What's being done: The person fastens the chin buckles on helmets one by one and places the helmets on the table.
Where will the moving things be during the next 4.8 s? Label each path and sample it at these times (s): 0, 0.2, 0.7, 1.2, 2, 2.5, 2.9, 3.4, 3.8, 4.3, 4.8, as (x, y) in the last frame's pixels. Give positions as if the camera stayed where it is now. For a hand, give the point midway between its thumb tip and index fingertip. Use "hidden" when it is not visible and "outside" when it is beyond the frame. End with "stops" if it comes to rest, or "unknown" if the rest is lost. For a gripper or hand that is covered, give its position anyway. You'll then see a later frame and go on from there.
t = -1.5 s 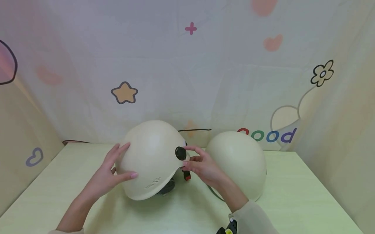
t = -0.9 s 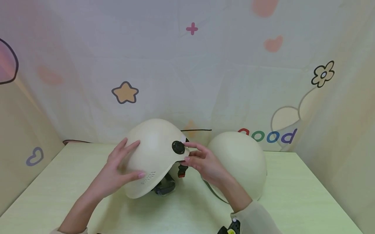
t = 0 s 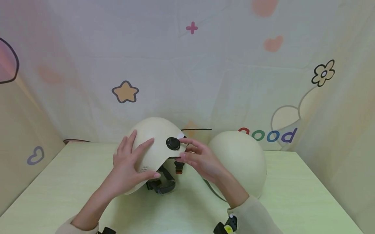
left hand: (161, 154) (163, 153) (164, 151) (161, 150) (156, 146) (153, 142) (151, 138) (140, 135) (132, 141) (131, 152) (126, 155)
right hand: (182, 145) (182, 143) (181, 141) (181, 143) (184, 151) (184, 155) (185, 155) (185, 156) (188, 160) (185, 168) (186, 165)

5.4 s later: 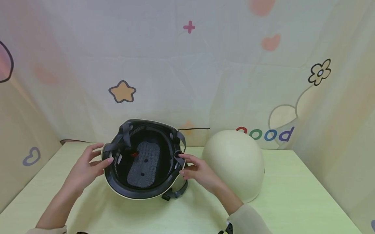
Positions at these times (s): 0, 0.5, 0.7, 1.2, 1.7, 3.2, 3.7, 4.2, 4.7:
cream helmet with chin strap: (144, 159) (145, 157) (144, 156) (143, 155) (142, 156) (141, 159) (150, 162) stops
left hand: (117, 149) (116, 148) (117, 145) (115, 144) (115, 146) (116, 150) (123, 155) (125, 159) (128, 159)
right hand: (182, 161) (189, 166) (187, 175) (182, 188) (191, 193) (200, 162) (199, 152) (193, 152) (187, 154)

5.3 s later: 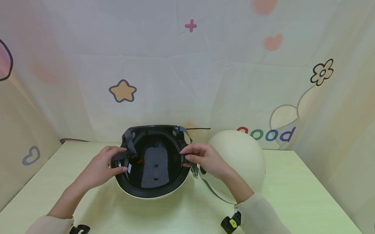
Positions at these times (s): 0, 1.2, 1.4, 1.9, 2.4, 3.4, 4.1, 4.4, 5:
left hand: (133, 156) (141, 153) (141, 153) (139, 149) (135, 153) (148, 150) (150, 153) (150, 154) (154, 158)
right hand: (186, 153) (185, 158) (186, 157) (187, 156) (186, 158) (182, 154) (172, 156) (172, 156) (170, 157)

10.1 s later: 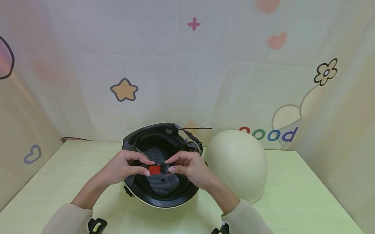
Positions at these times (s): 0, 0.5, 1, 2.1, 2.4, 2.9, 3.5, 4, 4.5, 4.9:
left hand: (156, 165) (157, 166) (157, 166) (159, 166) (159, 164) (157, 164) (129, 152) (123, 166) (129, 168) (131, 165)
right hand: (171, 163) (172, 164) (172, 165) (170, 165) (172, 163) (176, 162) (176, 173) (161, 191) (162, 199) (165, 193)

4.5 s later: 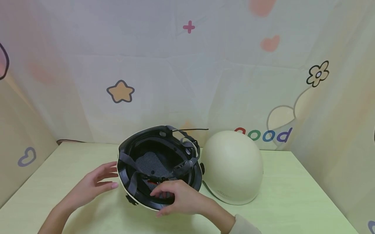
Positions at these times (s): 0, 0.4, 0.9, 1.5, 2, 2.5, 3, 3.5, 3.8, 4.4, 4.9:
cream helmet with chin strap: (159, 168) (161, 164) (162, 164) (162, 163) (155, 165) (154, 163) stops
left hand: (125, 170) (128, 166) (129, 163) (131, 162) (128, 161) stops
right hand: (159, 200) (162, 194) (167, 195) (170, 186) (171, 166) (176, 155) (176, 159) (180, 160) (181, 162) (184, 162) (186, 159)

